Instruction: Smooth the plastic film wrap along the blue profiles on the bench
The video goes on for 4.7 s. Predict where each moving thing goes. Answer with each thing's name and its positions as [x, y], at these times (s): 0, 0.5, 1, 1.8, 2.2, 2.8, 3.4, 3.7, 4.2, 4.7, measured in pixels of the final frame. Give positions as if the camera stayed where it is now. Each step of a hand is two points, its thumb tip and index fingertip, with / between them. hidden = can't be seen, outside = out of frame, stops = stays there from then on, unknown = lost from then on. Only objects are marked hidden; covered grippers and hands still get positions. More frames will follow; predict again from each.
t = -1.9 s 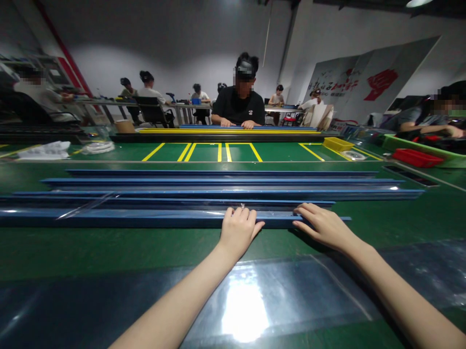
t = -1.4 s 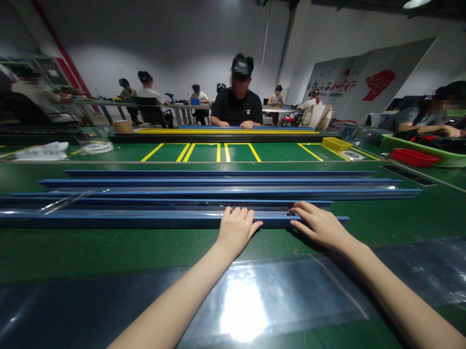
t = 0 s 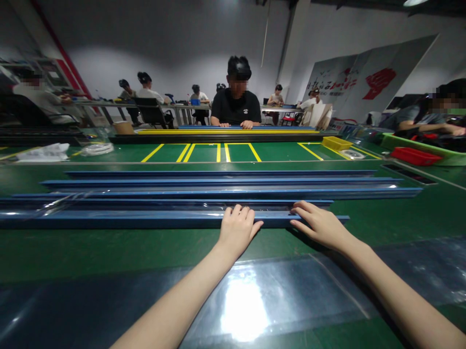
long blue profile with clear film wrap: [173, 216] [172, 216] [172, 216] [175, 216] [184, 214] [187, 215] [196, 215] stops
right hand: [292, 222]/[291, 216] [293, 221]/[289, 215] [296, 220]/[293, 221] [308, 218]/[304, 220] [329, 218]/[324, 219] [292, 219]/[292, 219] [312, 218]/[314, 220] stops

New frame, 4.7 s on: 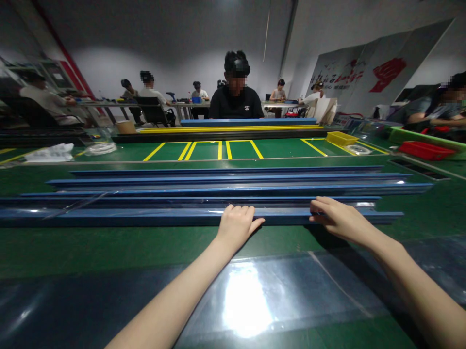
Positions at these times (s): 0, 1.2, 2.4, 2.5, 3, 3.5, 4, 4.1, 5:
long blue profile with clear film wrap: [199, 212] [198, 212] [209, 214] [214, 214] stops
left hand: [263, 220]/[250, 220] [263, 219]/[250, 217] [263, 220]/[253, 207] [264, 220]/[253, 207] [264, 220]/[254, 210] [264, 220]/[251, 216] stops
right hand: [314, 215]/[316, 218] [312, 216]/[315, 217] [316, 217]/[316, 219] [323, 217]/[323, 219] [302, 219]/[308, 216] [299, 216]/[305, 220] stops

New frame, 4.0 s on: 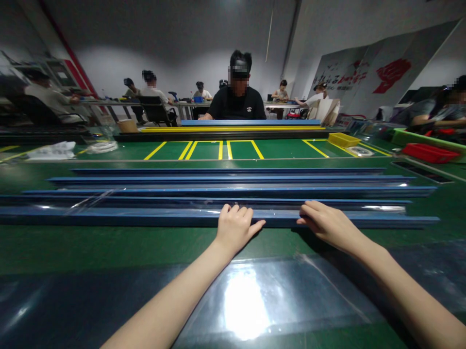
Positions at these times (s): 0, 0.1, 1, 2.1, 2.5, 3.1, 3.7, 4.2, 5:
left hand: [264, 221]/[249, 222] [264, 221]/[249, 222] [264, 221]/[249, 219] [264, 222]/[249, 217] [264, 221]/[249, 220] [259, 219]/[257, 206] [259, 218]/[251, 212] [259, 218]/[251, 211] [260, 219]/[246, 215]
right hand: [299, 218]/[305, 223] [300, 218]/[306, 223] [299, 219]/[306, 222] [300, 218]/[306, 222] [300, 218]/[306, 222] [323, 214]/[327, 219] [311, 218]/[316, 216] [297, 219]/[291, 218] [293, 217]/[297, 220]

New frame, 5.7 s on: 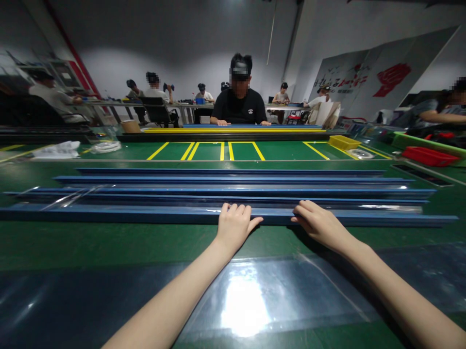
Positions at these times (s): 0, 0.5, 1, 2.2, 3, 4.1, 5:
long blue profile with clear film wrap: [225, 213] [225, 214] [225, 214] [234, 213] stops
right hand: [293, 217]/[297, 220] [294, 218]/[297, 221] [294, 217]/[298, 220] [310, 216]/[315, 214] [302, 216]/[308, 218] stops

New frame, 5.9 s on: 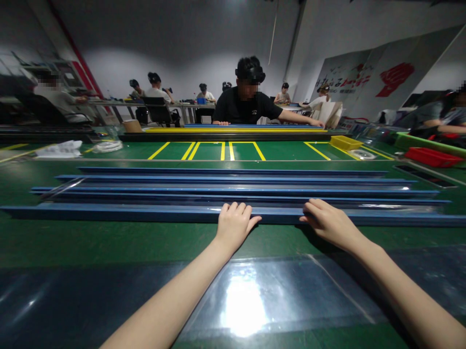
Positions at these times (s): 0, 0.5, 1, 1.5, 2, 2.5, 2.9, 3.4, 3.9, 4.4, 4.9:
long blue profile with clear film wrap: [235, 213] [236, 213] [236, 213] [235, 214] [236, 214] [236, 214] [236, 214] [235, 213] [236, 214] [236, 213] [248, 214]
left hand: [260, 218]/[248, 217] [260, 218]/[251, 213] [260, 218]/[249, 215] [260, 218]/[249, 216] [260, 217]/[249, 216] [260, 217]/[249, 216] [260, 217]/[249, 213] [260, 217]/[248, 214] [260, 217]/[249, 215] [259, 218]/[250, 214] [260, 218]/[253, 208]
right hand: [302, 217]/[308, 219] [302, 217]/[307, 219] [301, 217]/[307, 219] [301, 217]/[308, 219] [301, 217]/[307, 219] [301, 217]/[307, 219] [301, 217]/[307, 219] [301, 217]/[305, 219] [288, 219]/[289, 218] [290, 216]/[291, 220] [309, 217]/[309, 222]

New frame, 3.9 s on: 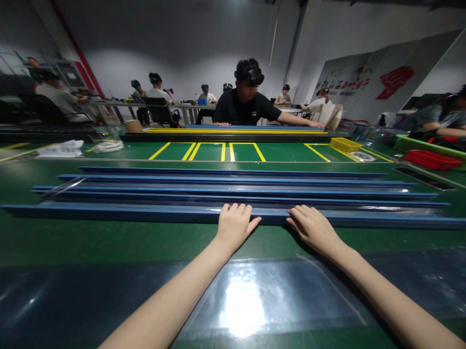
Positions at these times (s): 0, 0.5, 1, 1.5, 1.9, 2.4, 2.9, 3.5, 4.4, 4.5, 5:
long blue profile with clear film wrap: [236, 214] [236, 214] [248, 214] [260, 213] stops
right hand: [288, 220]/[288, 219] [290, 218]/[291, 221] [308, 219]/[308, 223] [316, 218]/[319, 218] [291, 219]/[292, 221] stops

